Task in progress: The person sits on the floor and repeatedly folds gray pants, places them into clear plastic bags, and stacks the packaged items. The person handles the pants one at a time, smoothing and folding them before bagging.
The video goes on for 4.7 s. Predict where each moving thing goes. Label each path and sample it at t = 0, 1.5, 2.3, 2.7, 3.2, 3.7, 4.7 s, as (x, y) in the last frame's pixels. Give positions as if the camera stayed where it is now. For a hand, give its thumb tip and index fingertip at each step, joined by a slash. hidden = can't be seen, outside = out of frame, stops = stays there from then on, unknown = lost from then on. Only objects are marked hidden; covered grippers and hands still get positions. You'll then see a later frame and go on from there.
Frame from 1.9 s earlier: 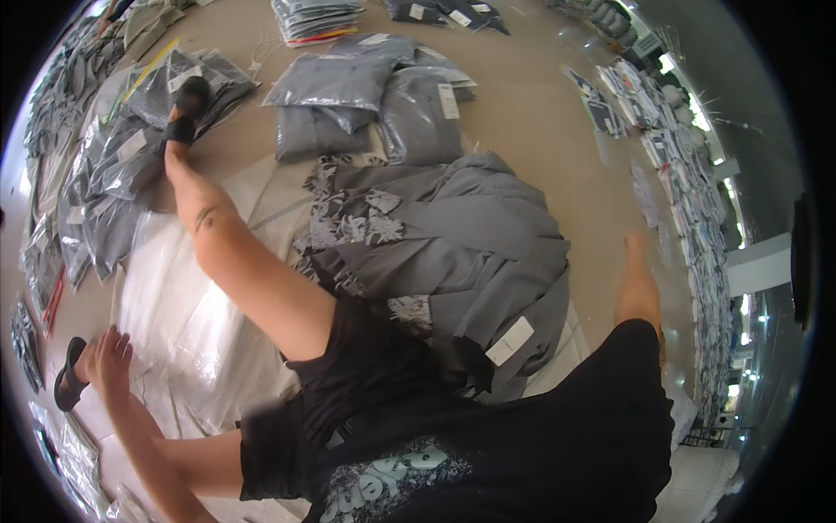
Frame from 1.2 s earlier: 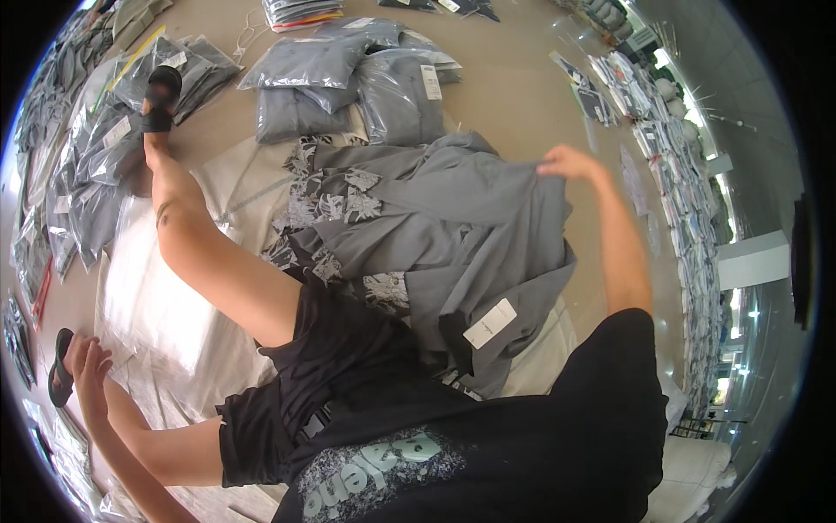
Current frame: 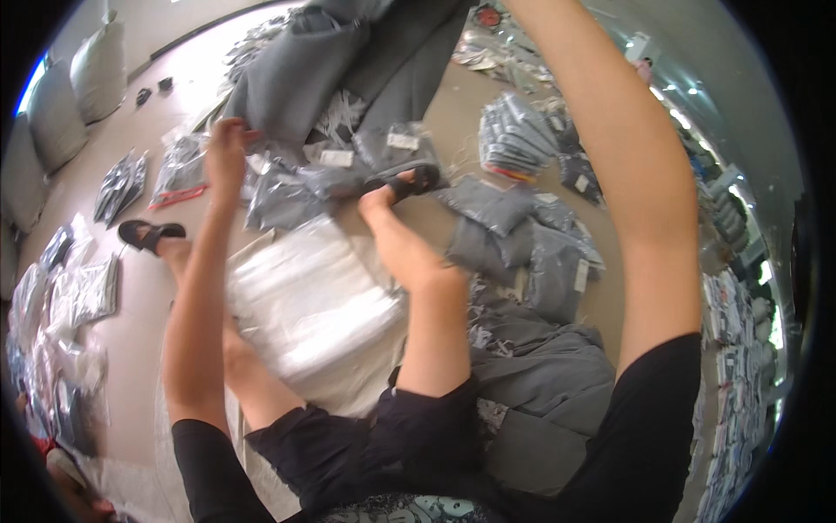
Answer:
gray top with patterned cuffs: (346, 65) (280, 376) (259, 398) (263, 369) (255, 364) (260, 369) (215, 289)
left hand: (237, 128)/(244, 122) (221, 430)/(220, 429) (263, 345)/(275, 345) (227, 254)/(238, 246) (268, 415)/(254, 420) (285, 466)/(269, 442) (122, 353)/(115, 348)
right hand: outside (349, 353)/(346, 329) (302, 330)/(308, 330) (345, 279)/(341, 276) (317, 393)/(317, 387) (272, 314)/(276, 321) (266, 227)/(259, 218)

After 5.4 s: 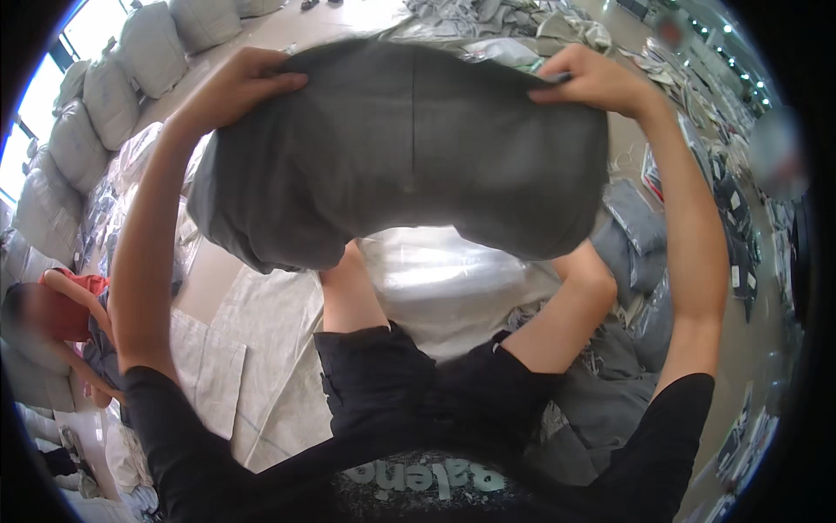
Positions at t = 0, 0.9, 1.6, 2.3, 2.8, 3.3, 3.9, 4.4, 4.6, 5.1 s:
gray top with patterned cuffs: (408, 150) (448, 84) (480, 179) (441, 224) (436, 217) (433, 253) (420, 275) (438, 267) stops
left hand: (293, 67)/(291, 65) outside (476, 4)/outside (444, 243)/(446, 224) (452, 250)/(453, 233) (393, 258)/(403, 240) (381, 266)/(372, 269) (375, 275)/(368, 278) (389, 262)/(392, 262) (415, 262)/(398, 256)
right hand: (541, 66)/(538, 70) outside (485, 234)/(478, 190) (469, 229)/(477, 235) (446, 147)/(447, 146) (492, 276)/(474, 278) (421, 250)/(432, 218) (405, 279)/(409, 245) (420, 260)/(421, 234) (453, 248)/(459, 246)

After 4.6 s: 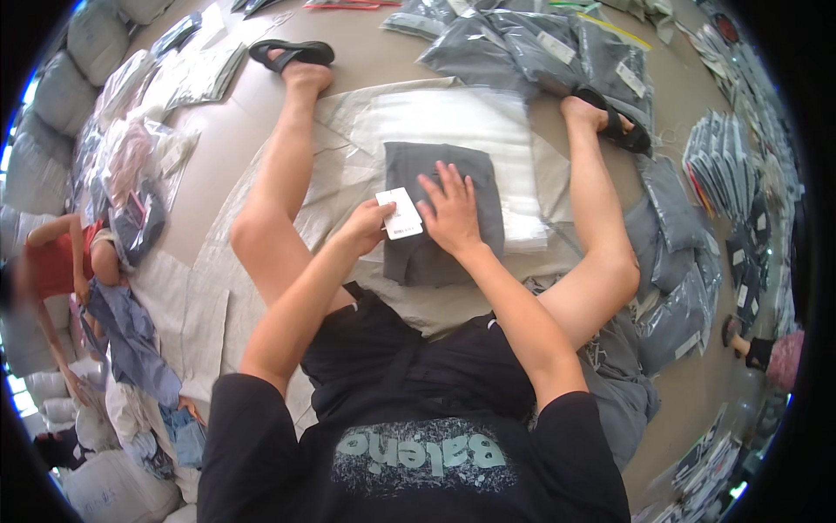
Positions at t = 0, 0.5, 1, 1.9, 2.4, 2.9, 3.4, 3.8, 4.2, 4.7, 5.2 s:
gray top with patterned cuffs: (441, 213) (443, 208) (458, 186) (488, 172) (489, 167) (471, 203) (435, 248) (431, 255) (437, 219) (424, 190) (450, 182)
clear plastic bag: hidden hidden hidden (416, 182) (410, 176) (408, 182) (415, 150) (409, 161) (396, 160) (415, 162) (435, 152)
left hand: (389, 202)/(392, 202) (419, 204)/(400, 194) (435, 204)/(421, 192) (410, 243)/(408, 233) (394, 249)/(396, 242) (400, 267)/(398, 266) (417, 221)/(426, 213) (363, 169)/(363, 167) (369, 195)/(370, 184) (441, 235)/(464, 224) (412, 226)/(421, 213)
right hand: (426, 206)/(430, 175) (466, 196)/(473, 191) (475, 181)/(481, 175) (487, 172)/(485, 167) (503, 165)/(495, 158) (486, 199)/(469, 181) (454, 259)/(434, 237) (457, 270)/(434, 251) (451, 237)/(448, 223) (437, 214)/(448, 206) (459, 181)/(458, 180)

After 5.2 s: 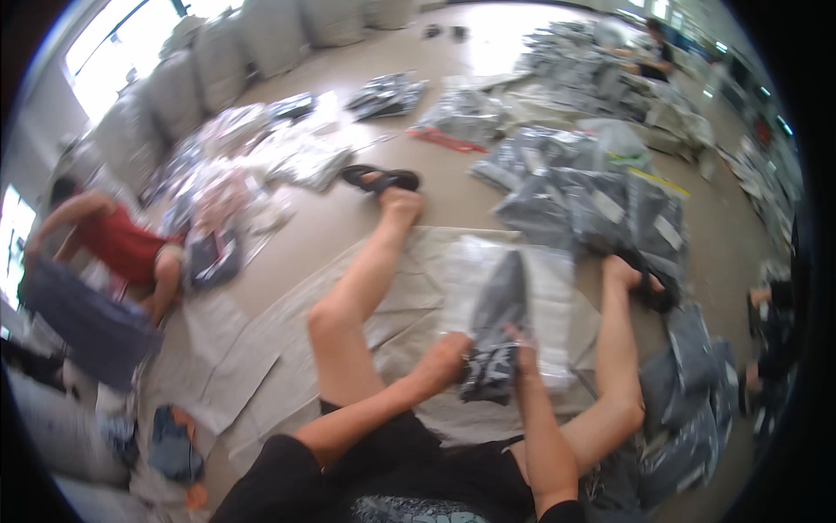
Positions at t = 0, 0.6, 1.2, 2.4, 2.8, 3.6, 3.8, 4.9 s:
gray top with patterned cuffs: (496, 324) (515, 313) (482, 302) (475, 306) (482, 307) (478, 304) (477, 305) (726, 351)
clear plastic bag: (490, 298) (517, 315) (481, 313) (475, 314) (482, 313) (478, 310) (477, 309) (722, 349)
left hand: (457, 354)/(467, 345) (467, 386)/(469, 367) (452, 380)/(446, 371) (520, 372)/(522, 368) (468, 377)/(467, 376) (463, 287)/(450, 295) (465, 291)/(459, 289) (449, 270)/(454, 274)
right hand: (503, 325)/(503, 324) (509, 322)/(526, 326) (489, 341)/(506, 311) (533, 366)/(532, 374) (540, 360)/(547, 369) (503, 355)/(491, 328) (502, 354)/(490, 331) (725, 369)/(715, 365)

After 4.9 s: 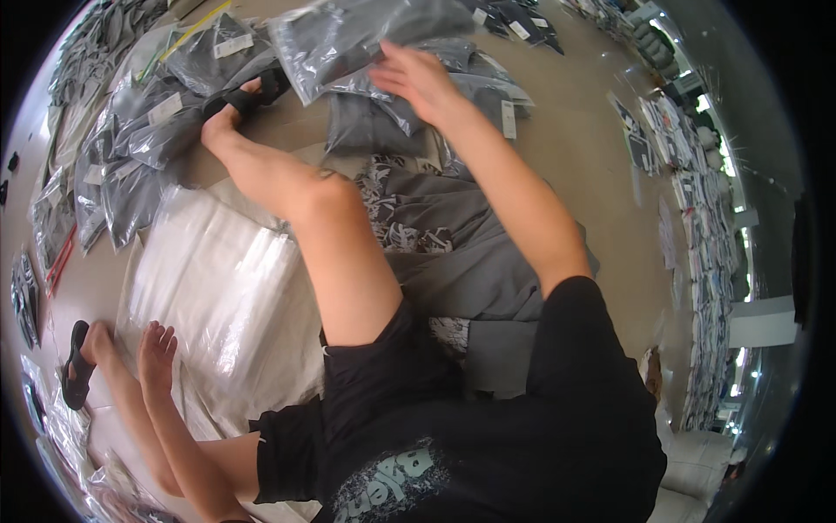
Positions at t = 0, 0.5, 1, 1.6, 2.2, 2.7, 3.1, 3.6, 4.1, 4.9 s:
gray top with patterned cuffs: (366, 33) (384, 50) stops
clear plastic bag: (359, 37) (384, 50) stops
gray top with patterned cuffs: (470, 255) (500, 267) (503, 265) (599, 179) (190, 364) (222, 338) (212, 360) (208, 362) (206, 363) hidden
left hand: (147, 333)/(155, 324) (127, 331)/(134, 325) (109, 338)/(113, 327) (119, 344)/(119, 327) (117, 440)/(98, 423) (237, 428)/(226, 413) (215, 434)/(203, 426) (226, 452)/(218, 449) (197, 449)/(185, 442) unknown
right hand: (384, 42)/(374, 52) (563, 230)/(578, 238) (591, 301)/(590, 296) outside (95, 409)/(95, 427) (294, 372)/(268, 373) (237, 346)/(204, 374) (243, 342)/(220, 375) (263, 371)/(244, 374) unknown

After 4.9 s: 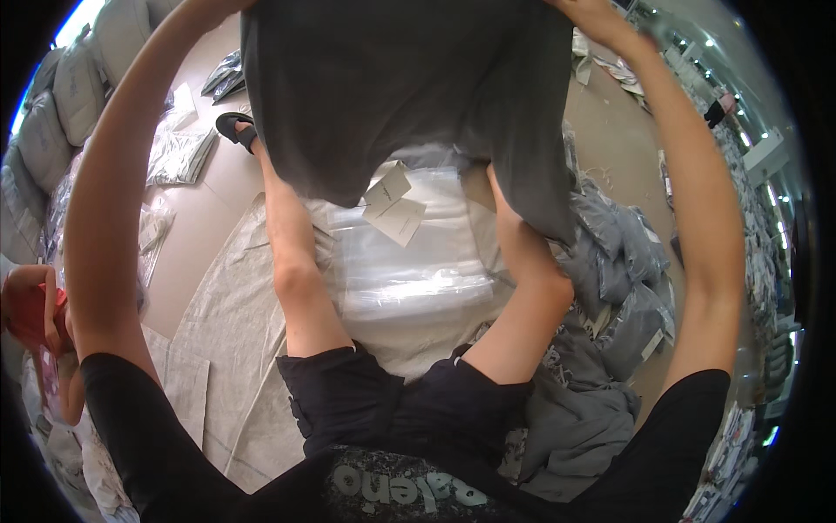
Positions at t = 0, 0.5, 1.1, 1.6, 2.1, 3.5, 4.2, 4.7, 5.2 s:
gray top with patterned cuffs: (405, 85) (374, 113) (423, 108) (467, 108) (473, 203) (402, 232) (398, 214) (397, 282) (397, 294)
left hand: outside (296, 9)/(285, 8) outside outside (538, 31)/outside (408, 267)/(412, 250) (406, 252)/(406, 239) (336, 286)/(339, 270) (367, 289)/(346, 289)
right hand: outside (532, 28)/(521, 36) (552, 13)/(542, 21) outside/(571, 1) (631, 23)/outside (408, 270)/(411, 246) (413, 150)/(405, 145) (464, 289)/(453, 278) (427, 262)/(447, 246)

